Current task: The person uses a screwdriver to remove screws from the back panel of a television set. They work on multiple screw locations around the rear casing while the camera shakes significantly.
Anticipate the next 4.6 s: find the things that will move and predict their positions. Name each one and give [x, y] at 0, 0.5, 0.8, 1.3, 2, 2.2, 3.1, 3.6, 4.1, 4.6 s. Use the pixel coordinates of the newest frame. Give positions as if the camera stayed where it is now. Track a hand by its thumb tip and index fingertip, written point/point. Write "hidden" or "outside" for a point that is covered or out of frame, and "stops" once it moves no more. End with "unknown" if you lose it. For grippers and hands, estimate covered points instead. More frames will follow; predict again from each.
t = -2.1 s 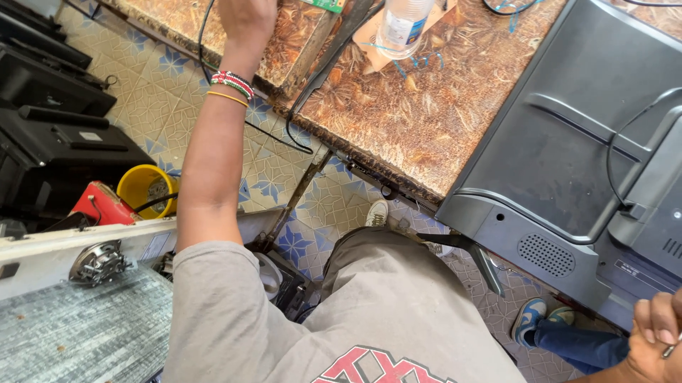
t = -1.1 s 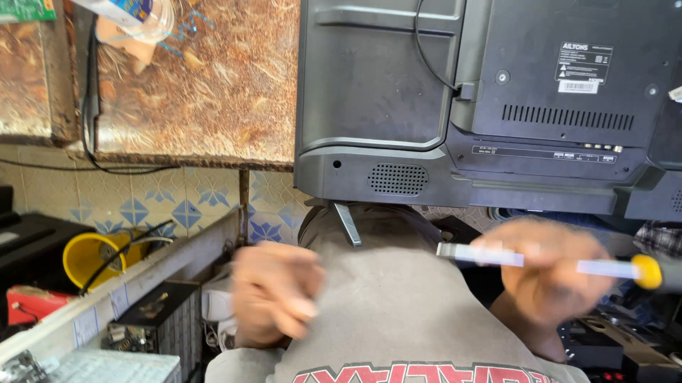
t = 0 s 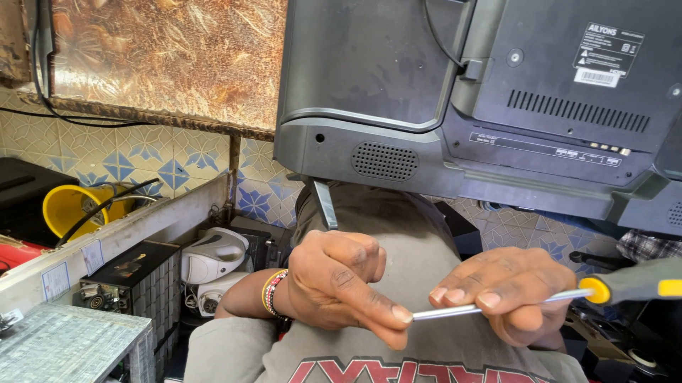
yellow and grey screwdriver: [570, 295] [485, 247] [477, 183] [462, 143] [440, 81] [414, 183] [387, 210] [395, 220] [383, 235] [381, 226]
small black screw: [371, 300] [342, 288] [410, 156] [392, 125] [364, 77] [313, 125] [302, 140] [300, 134] [297, 128] hidden
left hand: [398, 346]/[400, 313] [355, 312]/[361, 252] [308, 158]/[294, 105] [320, 148]/[310, 107] [315, 178]/[313, 109] [320, 180]/[312, 108] [315, 156]/[307, 128] [309, 169]/[311, 147] [311, 190]/[307, 111] [301, 182]/[305, 112]
right hand: [529, 320]/[483, 307] [448, 267]/[433, 265] [494, 196]/[496, 190] [536, 53]/[524, 43] [449, 84]/[445, 85] [377, 163]/[358, 155] [333, 169]/[324, 163] [351, 192]/[351, 182] [338, 181]/[323, 171] [331, 166]/[314, 149]

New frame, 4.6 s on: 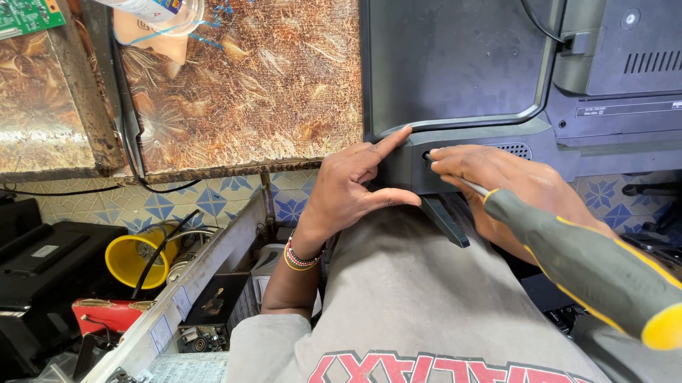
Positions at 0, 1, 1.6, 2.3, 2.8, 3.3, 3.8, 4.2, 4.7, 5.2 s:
yellow and grey screwdriver: [543, 236] [469, 162] [457, 179] [449, 158] [455, 158] [442, 174] [431, 138] outside outside outside
small black screw: hidden hidden hidden hidden hidden hidden hidden hidden [481, 187] [534, 184]
left hand: [416, 201]/[406, 130] [477, 183]/[480, 167] [465, 197]/[472, 180] [466, 187]/[478, 155] [341, 146]/[349, 106] [332, 140]/[346, 131] [340, 168]/[345, 137] [358, 206]/[388, 214] [462, 180]/[507, 164] [538, 204]/[558, 179]
right hand: [458, 181]/[438, 169] [422, 159]/[443, 137] [443, 178]/[425, 158] [434, 159]/[441, 148] [423, 172]/[425, 149] [423, 170]/[423, 159] [427, 161]/[428, 159] [629, 272]/[593, 248] outside/[655, 249] outside/[665, 227]

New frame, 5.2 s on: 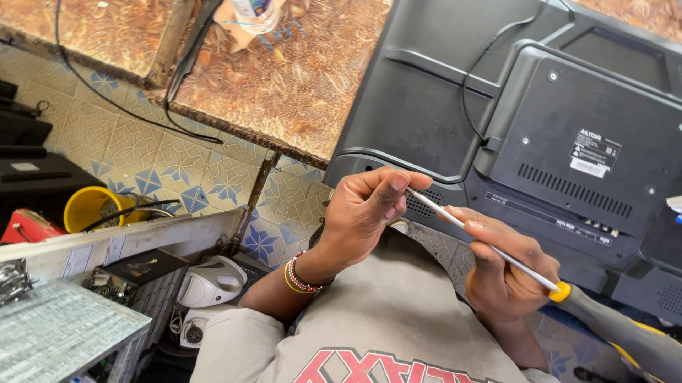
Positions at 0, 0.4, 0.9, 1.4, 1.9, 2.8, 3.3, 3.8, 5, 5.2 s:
yellow and grey screwdriver: [559, 292] [588, 263] outside outside outside outside outside outside outside outside
small black screw: [411, 181] [436, 190] [591, 205] [584, 208] [569, 205] hidden hidden hidden [573, 206] [573, 206]
left hand: [400, 179]/[426, 185] [434, 198]/[458, 179] [465, 261]/[482, 280] [480, 278]/[507, 288] [463, 273]/[485, 278] [465, 250]/[476, 256] [491, 235]/[484, 275] [502, 213]/[532, 241] [559, 232]/[575, 229] [571, 252]/[576, 242]
right hand: [484, 244]/[474, 230] [523, 237]/[505, 216] outside/[670, 254] [635, 227]/[624, 219] [605, 201]/[620, 228] [612, 202]/[604, 207] [615, 212]/[617, 209] [604, 219]/[601, 217] [672, 294]/[640, 281] outside/[651, 283]

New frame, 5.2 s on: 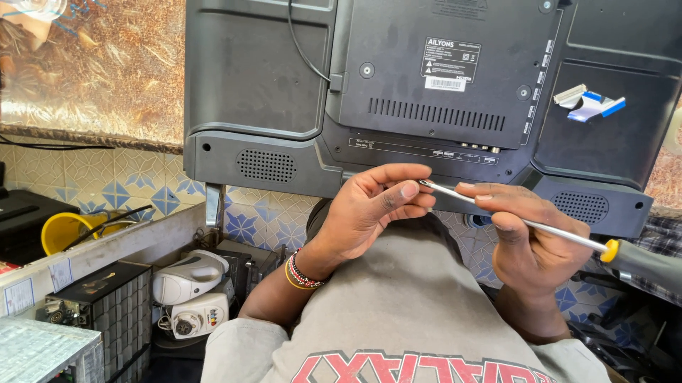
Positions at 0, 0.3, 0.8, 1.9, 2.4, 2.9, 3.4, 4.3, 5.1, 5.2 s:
yellow and grey screwdriver: [591, 245] [600, 263] [648, 235] [668, 4] [677, 10] outside outside outside outside outside
small black screw: hidden [421, 191] hidden [540, 62] [548, 61] [548, 60] [547, 61] hidden [557, 60] hidden
left hand: [411, 186]/[426, 172] [414, 193]/[423, 181] [424, 223]/[438, 189] [384, 221]/[403, 222] [380, 218]/[399, 225] [381, 216]/[400, 223] [386, 216]/[405, 223] [375, 213]/[395, 218] [557, 125]/[566, 130] [537, 74]/[556, 67]
right hand: [501, 216]/[482, 204] [490, 223]/[478, 209] [533, 215]/[512, 201] [581, 20]/[598, 52] [602, 26]/[593, 44] [606, 37]/[590, 54] [603, 39]/[586, 51] [580, 25]/[571, 26] [620, 22]/[600, 40] [615, 26]/[592, 44]

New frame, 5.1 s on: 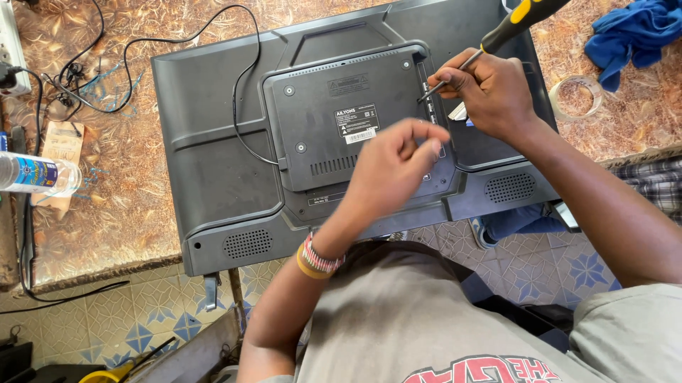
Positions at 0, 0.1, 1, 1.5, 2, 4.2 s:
yellow and grey screwdriver: [492, 41] [493, 44] [463, 33] [447, 27] [459, 17] [458, 24]
left hand: [430, 141]/[442, 142] [415, 113]/[425, 105] [409, 104]/[421, 97] [428, 101]/[419, 93] [430, 96]/[420, 94] [412, 80]/[424, 85]
right hand: [439, 69]/[438, 80] [437, 72]/[436, 85] [432, 75]/[424, 83] [410, 71]/[422, 74] [441, 58]/[445, 37] outside

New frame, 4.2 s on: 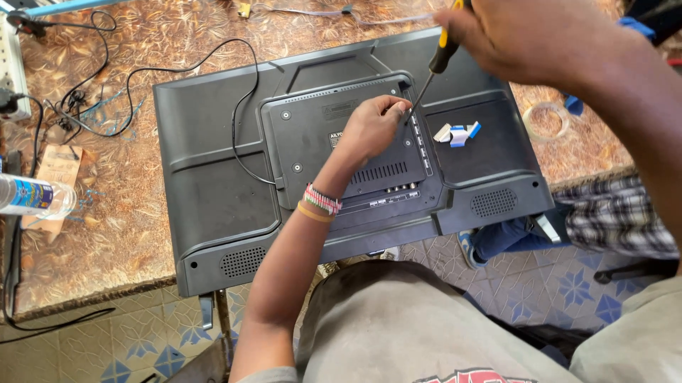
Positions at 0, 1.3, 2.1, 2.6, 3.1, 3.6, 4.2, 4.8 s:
yellow and grey screwdriver: [440, 57] [464, 207] [369, 266] [395, 211] [417, 178] [510, 107] [383, 44] [376, 9]
small black screw: hidden hidden hidden [298, 194] [316, 179] [461, 110] [324, 80] [323, 74]
left hand: [401, 105]/[411, 110] [302, 227]/[328, 230] [280, 210]/[311, 210] [286, 184]/[318, 187] [275, 181]/[339, 181] [290, 189]/[312, 179] [282, 189]/[315, 189] [283, 210]/[301, 194]
right hand: [438, 17]/[489, 34] [463, 214]/[436, 229] [323, 248]/[317, 238] [346, 204]/[338, 200] [378, 184]/[370, 179] [516, 93]/[498, 97] [352, 70]/[345, 72] [335, 57]/[326, 58]

